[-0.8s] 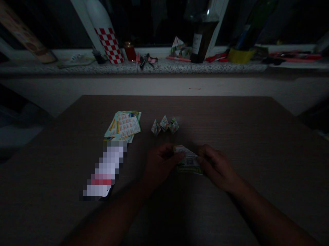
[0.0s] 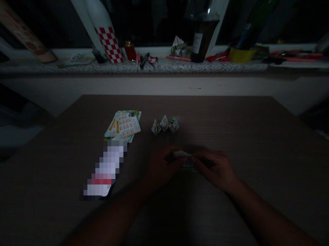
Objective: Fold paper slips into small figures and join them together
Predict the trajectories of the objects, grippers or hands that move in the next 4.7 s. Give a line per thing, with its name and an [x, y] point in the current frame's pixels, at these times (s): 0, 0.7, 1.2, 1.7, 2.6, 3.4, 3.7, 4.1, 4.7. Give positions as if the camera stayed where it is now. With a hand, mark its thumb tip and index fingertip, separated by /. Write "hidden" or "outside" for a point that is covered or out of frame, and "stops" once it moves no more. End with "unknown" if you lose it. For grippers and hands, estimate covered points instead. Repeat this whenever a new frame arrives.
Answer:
green and white printed paper slip: [186, 161] [190, 158] [193, 157] [193, 161] [186, 166] [191, 164] stops
left hand: [186, 159]/[183, 154] [189, 168]/[192, 166] [187, 169]/[192, 168] [186, 161]/[186, 154] [185, 155]/[182, 155] [188, 159]/[190, 158] [189, 161]/[191, 161] stops
right hand: [193, 160]/[191, 162] [195, 165]/[194, 165] [204, 152]/[206, 157] [195, 159]/[193, 158] [190, 176]/[187, 162] [193, 165]/[202, 175] stops

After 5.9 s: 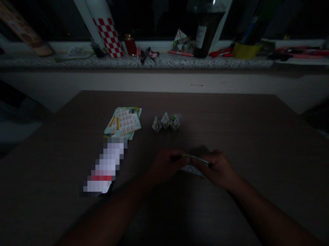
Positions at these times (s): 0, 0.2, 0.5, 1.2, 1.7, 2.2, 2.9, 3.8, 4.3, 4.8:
green and white printed paper slip: [193, 165] [193, 165] [193, 165] [193, 154] [192, 148] [191, 149] [191, 152] [190, 155] [187, 152] [188, 151]
left hand: [191, 160]/[191, 163] [190, 160]/[191, 163] [190, 160]/[191, 163] [186, 153]/[189, 155] [186, 153]/[188, 157] [184, 153]/[187, 158] [187, 154]/[187, 161] [185, 157]/[184, 162] [187, 160]/[185, 143] [181, 156]/[183, 153]
right hand: [193, 163]/[205, 174] [193, 162]/[205, 174] [193, 162]/[206, 174] [196, 157]/[199, 158] [190, 157]/[189, 151] [192, 154]/[193, 161] [197, 152]/[198, 164] [202, 147]/[201, 163] [198, 146]/[199, 162] [196, 154]/[195, 152]

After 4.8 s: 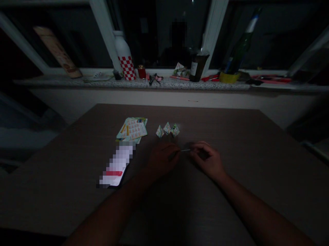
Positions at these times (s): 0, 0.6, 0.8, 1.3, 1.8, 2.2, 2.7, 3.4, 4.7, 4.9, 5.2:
green and white printed paper slip: [185, 150] [183, 154] [184, 152] [187, 147] [189, 143] [184, 150] [185, 149] [175, 142] [181, 145] [181, 147] [178, 142]
left hand: [179, 153]/[181, 152] [182, 156]/[181, 154] [181, 156]/[182, 154] [180, 156]/[180, 152] [164, 143]/[164, 141] [181, 152]/[181, 149] [183, 152]/[183, 153] [173, 137]/[174, 138] [179, 151]/[179, 155] [178, 150]/[177, 156] [177, 145]/[178, 146]
right hand: [191, 153]/[190, 151] [188, 157]/[184, 155] [187, 158]/[182, 155] [186, 157]/[182, 156] [197, 145]/[196, 145] [188, 152]/[187, 153] [187, 150]/[187, 152] [186, 143]/[185, 145] [186, 145]/[186, 142] [191, 140]/[193, 137] [184, 146]/[187, 138]

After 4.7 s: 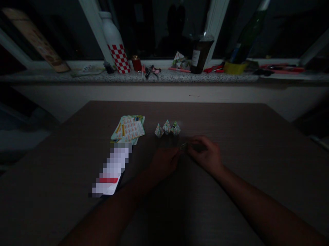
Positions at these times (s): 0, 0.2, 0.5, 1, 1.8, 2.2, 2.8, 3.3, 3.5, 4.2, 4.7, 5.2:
green and white printed paper slip: [184, 146] [184, 149] [180, 143] [181, 142] [180, 143] [181, 142] [182, 146] [181, 154] stops
left hand: [181, 153]/[181, 157] [180, 152]/[179, 158] [179, 147]/[180, 147] [178, 147]/[179, 150] [174, 143]/[178, 150] [174, 145]/[174, 150] [176, 152]/[179, 138] [173, 162]/[182, 157] [173, 164]/[182, 159] [174, 157]/[173, 158] [175, 154]/[173, 153] [175, 154]/[173, 153]
right hand: [189, 147]/[189, 143] [195, 140]/[197, 137] [187, 148]/[190, 139] [185, 148]/[189, 137] [188, 145]/[187, 140] [190, 144]/[193, 134] [186, 149]/[184, 147] [185, 154]/[183, 152] [185, 155]/[182, 154] [185, 161]/[179, 153] stops

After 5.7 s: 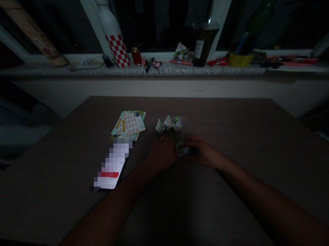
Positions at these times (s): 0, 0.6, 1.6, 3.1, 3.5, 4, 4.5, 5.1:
green and white printed paper slip: [181, 149] [180, 149] [178, 150] hidden [185, 152] [187, 149] [184, 155] [183, 156]
left hand: [176, 149]/[174, 149] [181, 155]/[173, 149] [170, 152]/[171, 148] [184, 156]/[182, 157] [176, 152]/[176, 151] [178, 150]/[179, 144] [176, 153]/[180, 149] [175, 154]/[179, 150]
right hand: [185, 157]/[179, 147] [185, 157]/[178, 149] [187, 160]/[178, 150] [187, 158]/[187, 160] [193, 157]/[191, 159] [193, 144]/[193, 144] [185, 148]/[183, 146] [185, 153]/[181, 150]

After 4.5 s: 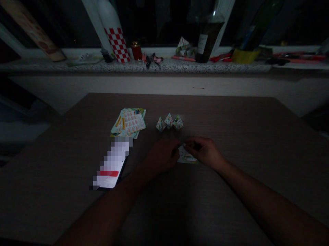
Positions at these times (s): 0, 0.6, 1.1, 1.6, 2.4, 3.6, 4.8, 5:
green and white printed paper slip: [186, 154] [184, 155] [184, 157] [185, 156] [185, 145] [182, 154] stops
left hand: [177, 152]/[181, 148] [176, 153]/[180, 148] [180, 152]/[178, 150] [183, 148]/[177, 150] [180, 147]/[181, 141] [178, 149]/[181, 145] [178, 158]/[181, 154] [180, 156]/[181, 153]
right hand: [186, 147]/[184, 145] [186, 152]/[182, 149] [187, 151]/[182, 146] [188, 150]/[188, 151] [190, 151]/[192, 155] [186, 150]/[185, 148] [187, 156]/[182, 153] [186, 155]/[182, 153]

